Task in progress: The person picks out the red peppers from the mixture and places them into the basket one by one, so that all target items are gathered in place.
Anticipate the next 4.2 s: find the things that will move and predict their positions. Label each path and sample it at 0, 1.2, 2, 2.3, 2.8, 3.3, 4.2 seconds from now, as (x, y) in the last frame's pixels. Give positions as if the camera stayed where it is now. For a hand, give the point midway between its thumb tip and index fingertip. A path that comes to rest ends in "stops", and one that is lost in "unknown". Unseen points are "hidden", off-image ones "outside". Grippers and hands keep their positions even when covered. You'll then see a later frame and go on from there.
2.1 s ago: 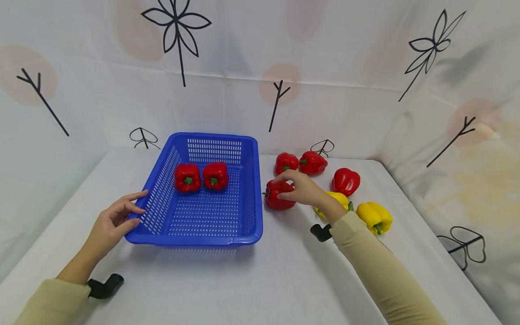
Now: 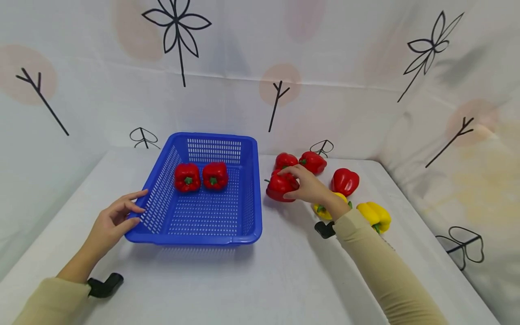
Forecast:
large red bell pepper: (282, 187) (281, 171) (267, 164) (260, 163) (243, 163) (228, 161) (201, 172)
right hand: (290, 186) (288, 170) (275, 164) (267, 163) (249, 164) (232, 164) (206, 172)

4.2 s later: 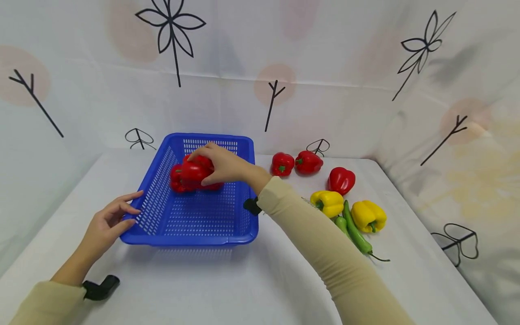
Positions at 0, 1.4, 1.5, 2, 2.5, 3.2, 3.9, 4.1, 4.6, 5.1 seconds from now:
large red bell pepper: (197, 172) (181, 198) stops
right hand: (202, 173) (184, 199) (184, 199) (187, 198) (189, 196) (183, 195) (196, 192) (201, 191) (212, 188) (229, 185)

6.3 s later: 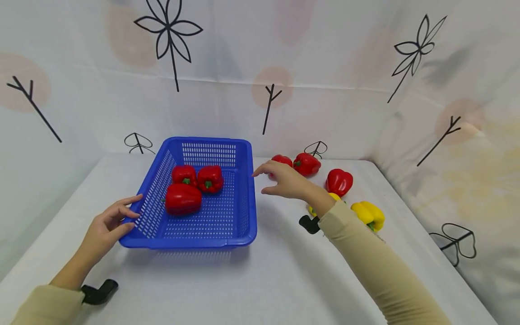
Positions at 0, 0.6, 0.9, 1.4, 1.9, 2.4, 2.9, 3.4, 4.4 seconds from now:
right hand: (265, 184) (282, 184) (290, 184) (302, 183) (312, 181) (320, 177) (326, 176) (336, 177) (339, 181)

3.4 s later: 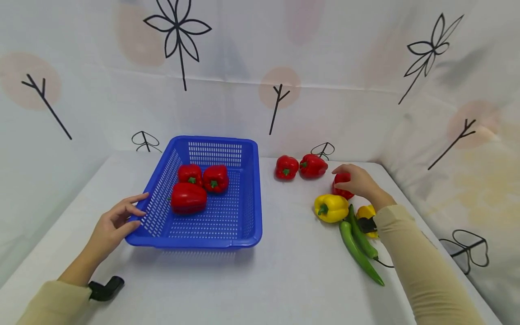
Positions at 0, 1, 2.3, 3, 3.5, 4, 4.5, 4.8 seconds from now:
tapered red bell pepper: (345, 185) (345, 184) (339, 177) (326, 171) (316, 169) (308, 169) (296, 169) (288, 171)
right hand: (343, 180) (347, 184) (344, 175) (330, 170) (321, 168) (311, 169) (299, 171) (292, 173)

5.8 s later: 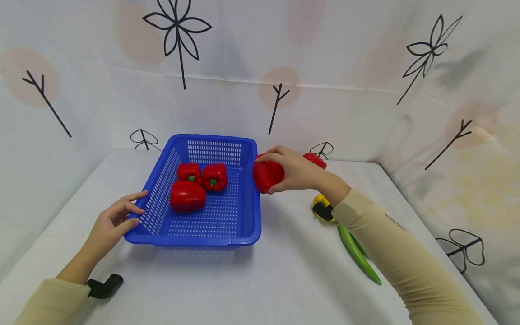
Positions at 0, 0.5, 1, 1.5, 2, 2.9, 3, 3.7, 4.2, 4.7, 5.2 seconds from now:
tapered red bell pepper: (268, 174) (258, 174) (245, 172) (229, 175) (218, 180) (216, 189) (215, 188) (217, 191) (220, 190) stops
right hand: (272, 178) (261, 175) (247, 175) (231, 177) (224, 183) (218, 192) (217, 193) (219, 190) (219, 184) (219, 188) (228, 192)

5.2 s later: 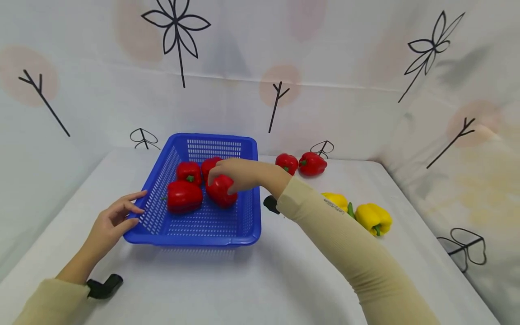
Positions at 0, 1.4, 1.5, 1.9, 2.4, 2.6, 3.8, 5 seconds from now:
right hand: (228, 191) (264, 192) (267, 192) (278, 189) (287, 182) (289, 178) (292, 167) (293, 173)

